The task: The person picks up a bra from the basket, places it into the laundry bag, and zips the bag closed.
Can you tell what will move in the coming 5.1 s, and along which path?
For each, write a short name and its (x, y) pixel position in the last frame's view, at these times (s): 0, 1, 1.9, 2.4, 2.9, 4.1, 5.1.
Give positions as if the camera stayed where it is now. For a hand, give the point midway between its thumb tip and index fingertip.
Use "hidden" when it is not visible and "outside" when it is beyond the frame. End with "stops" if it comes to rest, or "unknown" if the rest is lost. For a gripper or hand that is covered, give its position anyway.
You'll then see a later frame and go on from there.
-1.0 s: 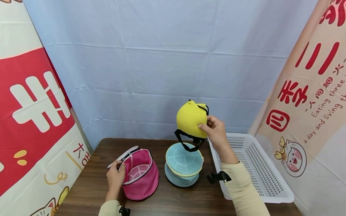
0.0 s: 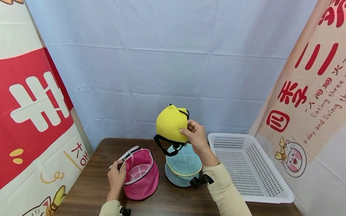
yellow bra with black straps: (172, 125) (148, 136) (139, 145) (143, 150) (144, 156) (141, 166) (140, 170)
pink mesh laundry bag: (140, 175) (141, 178) (141, 179) (141, 179) (141, 182) (142, 184) (140, 186)
right hand: (184, 127) (161, 138) (151, 148) (154, 153) (154, 157) (152, 165) (149, 171)

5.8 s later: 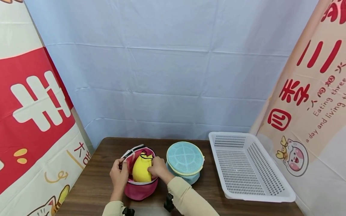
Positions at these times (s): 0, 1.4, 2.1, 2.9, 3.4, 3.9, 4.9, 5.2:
right hand: (155, 169) (156, 170) (151, 168) (152, 158) (152, 149) (150, 149) (155, 151) (154, 147)

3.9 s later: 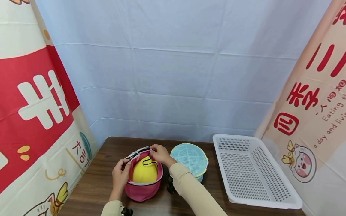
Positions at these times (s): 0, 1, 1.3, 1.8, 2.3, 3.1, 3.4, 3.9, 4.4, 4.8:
pink mesh laundry bag: (143, 185) (145, 189) (144, 190) (144, 191) (145, 193) (145, 192) (146, 192) (146, 192) (147, 189) (148, 189)
right hand: (154, 149) (159, 151) (157, 147) (157, 147) (159, 146) (161, 144) (163, 143) stops

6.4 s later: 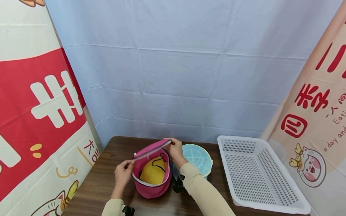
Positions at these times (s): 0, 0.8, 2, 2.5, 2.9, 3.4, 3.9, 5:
pink mesh laundry bag: (152, 185) (152, 172) (154, 173) (152, 172) stops
right hand: (167, 141) (165, 144) (168, 151) (167, 150) (167, 151) (161, 148) (165, 149) (165, 151)

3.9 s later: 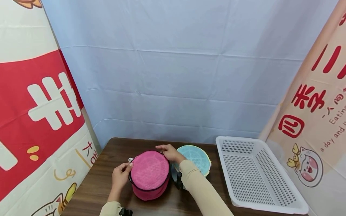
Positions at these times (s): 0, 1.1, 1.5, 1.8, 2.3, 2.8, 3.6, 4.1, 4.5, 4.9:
left hand: (136, 163) (137, 162) (143, 154) (148, 152) (155, 152) (155, 155) (154, 154) (152, 152) (147, 151) (145, 151)

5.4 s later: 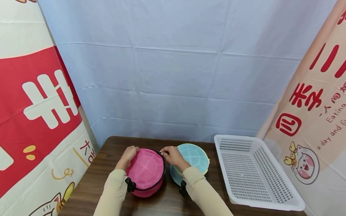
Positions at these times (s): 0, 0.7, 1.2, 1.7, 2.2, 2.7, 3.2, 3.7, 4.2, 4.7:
left hand: (143, 150) (136, 151) (138, 151) (149, 145) (157, 150) (154, 150) (152, 150) (148, 148) (144, 148) (141, 148)

